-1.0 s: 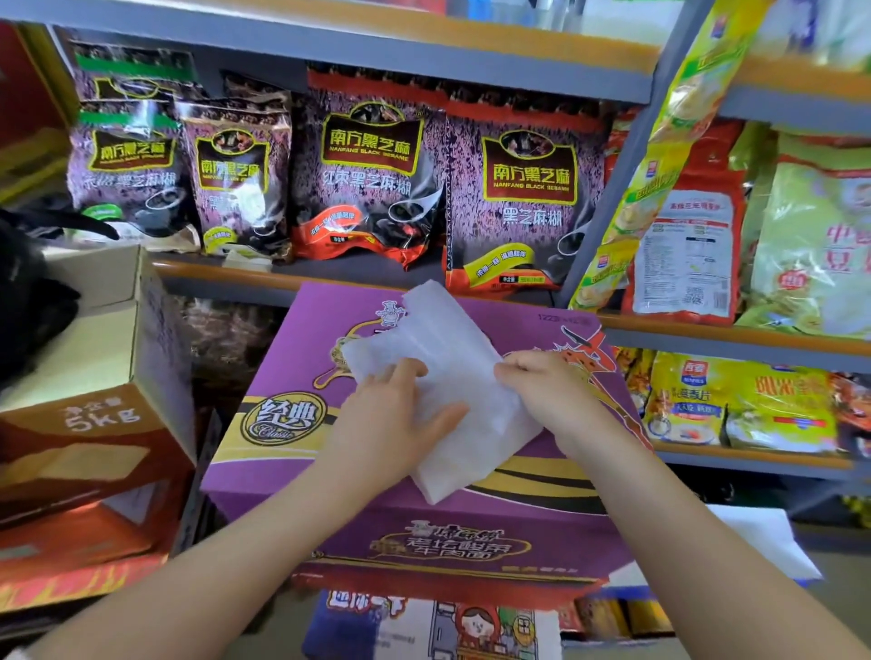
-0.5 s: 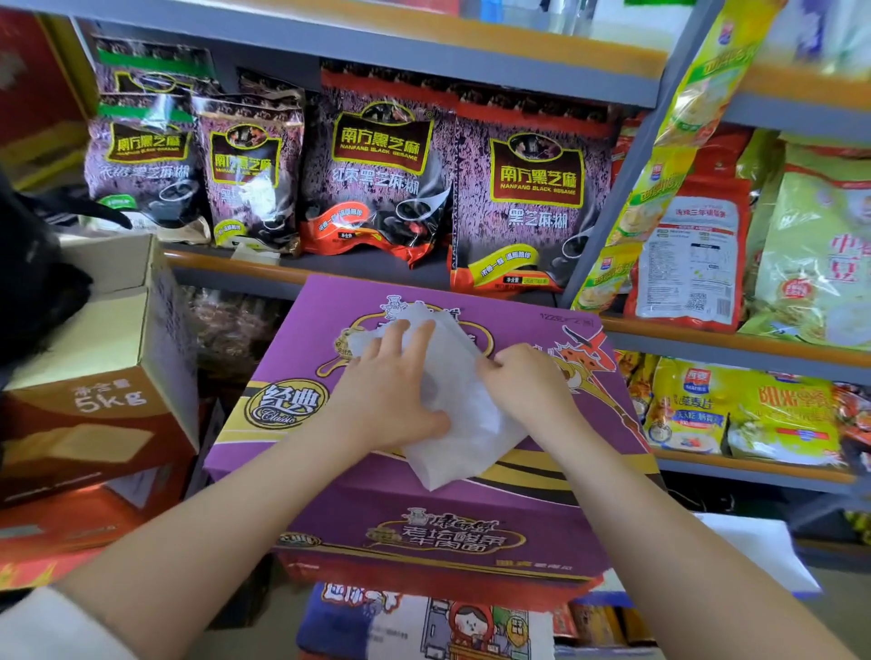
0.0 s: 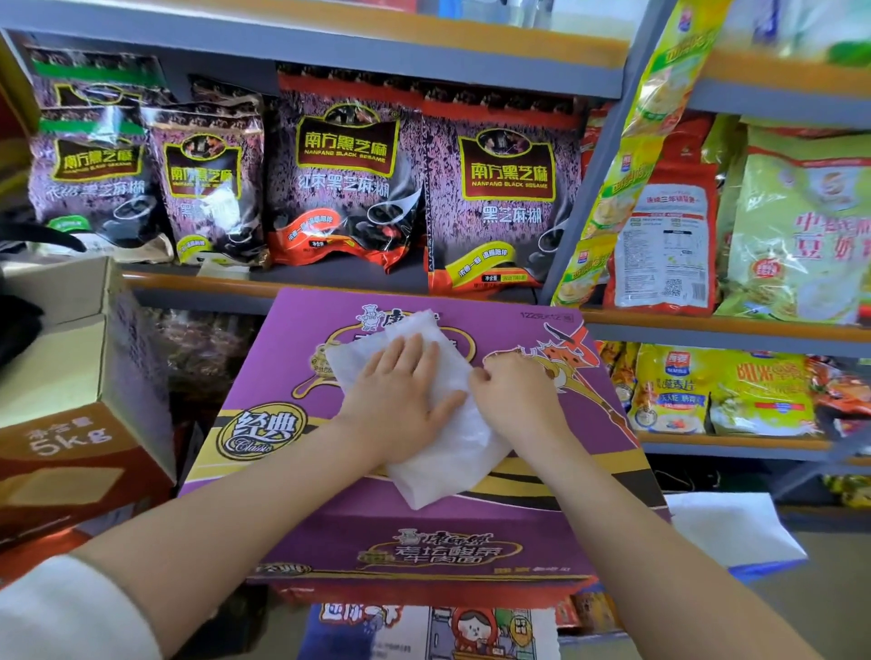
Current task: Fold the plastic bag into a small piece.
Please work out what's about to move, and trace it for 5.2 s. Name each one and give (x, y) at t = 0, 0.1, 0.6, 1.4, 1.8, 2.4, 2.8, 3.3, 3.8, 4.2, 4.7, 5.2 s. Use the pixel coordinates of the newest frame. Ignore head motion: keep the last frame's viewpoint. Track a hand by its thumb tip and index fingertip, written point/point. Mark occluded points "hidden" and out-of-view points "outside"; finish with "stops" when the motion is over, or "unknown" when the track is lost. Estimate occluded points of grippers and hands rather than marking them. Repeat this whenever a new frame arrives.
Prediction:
translucent white plastic bag: (429, 406) (427, 407) (433, 406) (425, 403) (423, 425) (426, 404) (427, 395) (413, 405) (424, 405) (416, 402) (396, 407) (403, 408)
left hand: (464, 388)/(430, 340) (471, 412)/(437, 341) (474, 445)/(434, 335) (475, 495)/(408, 396) (464, 517)/(412, 395) (425, 495)/(421, 434) (411, 442)/(428, 423) (378, 399)/(358, 396) (380, 424)/(389, 403) (407, 443)/(381, 357) (406, 444)/(375, 359) (401, 439)/(387, 358)
right hand: (480, 364)/(497, 389) (481, 367)/(500, 394) (502, 388)/(518, 426) (451, 417)/(454, 361) (407, 373)/(400, 329) (464, 438)/(438, 383) (512, 485)/(449, 398) (459, 375)/(479, 398) (454, 348)/(465, 358) (472, 347)/(466, 333) (420, 386)/(415, 342) (427, 385)/(418, 341)

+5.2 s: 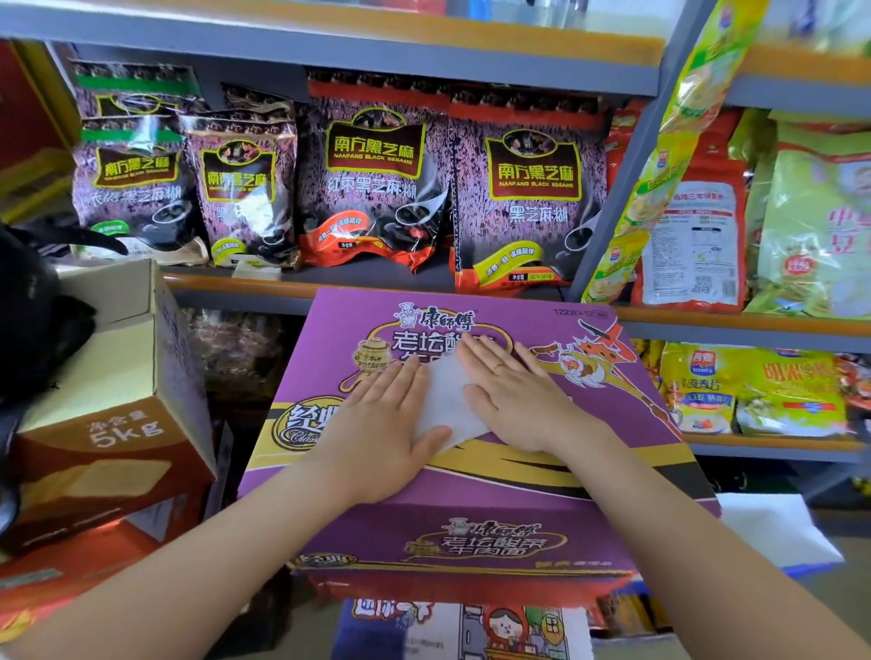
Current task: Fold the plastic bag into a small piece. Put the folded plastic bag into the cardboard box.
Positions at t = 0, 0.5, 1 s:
translucent white plastic bag: (446, 401) (506, 472) (855, 514)
left hand: (453, 429)/(428, 353) (465, 521)/(481, 454) (818, 469)/(778, 472)
right hand: (467, 379)/(457, 337) (533, 452)/(505, 391) outside/(838, 460)

